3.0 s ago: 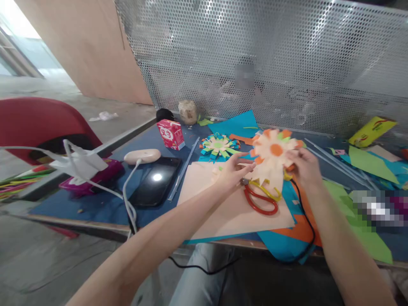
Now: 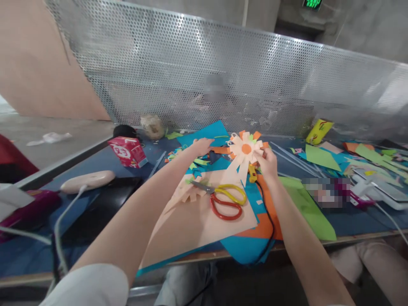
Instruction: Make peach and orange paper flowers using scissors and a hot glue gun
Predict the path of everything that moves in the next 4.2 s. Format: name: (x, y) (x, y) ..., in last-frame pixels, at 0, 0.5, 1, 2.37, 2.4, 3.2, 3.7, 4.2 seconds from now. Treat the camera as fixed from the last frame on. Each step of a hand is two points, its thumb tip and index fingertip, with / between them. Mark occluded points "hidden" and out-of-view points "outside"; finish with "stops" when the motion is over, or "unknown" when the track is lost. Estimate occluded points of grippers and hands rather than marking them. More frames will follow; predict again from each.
peach and orange paper flower: (245, 151) (244, 152) (247, 150) (237, 154) (237, 154) (233, 157) (233, 156) (250, 143)
orange paper strip: (220, 150) (216, 148) (205, 126) (219, 188) (219, 188) (221, 198) (218, 198) (223, 191)
left hand: (213, 148)/(214, 142) (211, 150)/(213, 143) (210, 130)/(211, 132) (219, 174)/(223, 177) (219, 174)/(223, 176) (222, 182)/(225, 176) (226, 181)/(221, 178) (224, 177)/(223, 176)
right hand: (254, 152)/(257, 152) (252, 152)/(255, 153) (255, 150)/(258, 152) (242, 156)/(247, 157) (242, 156)/(247, 157) (238, 159)/(246, 156) (239, 158)/(247, 155) (252, 150)/(257, 152)

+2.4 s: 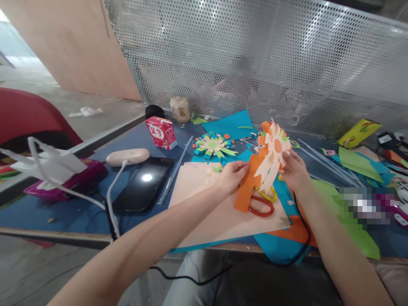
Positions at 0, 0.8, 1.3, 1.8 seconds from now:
peach and orange paper flower: (275, 150) (267, 152) (268, 151) (291, 139)
orange paper strip: (249, 182) (257, 193) (260, 195) (262, 188)
left hand: (251, 167)/(254, 170) (254, 176)/(256, 171) (264, 177)/(254, 172) (258, 172)/(255, 170)
right hand: (282, 153)/(284, 154) (275, 155)/(281, 153) (276, 154)/(283, 152) (294, 147)/(297, 150)

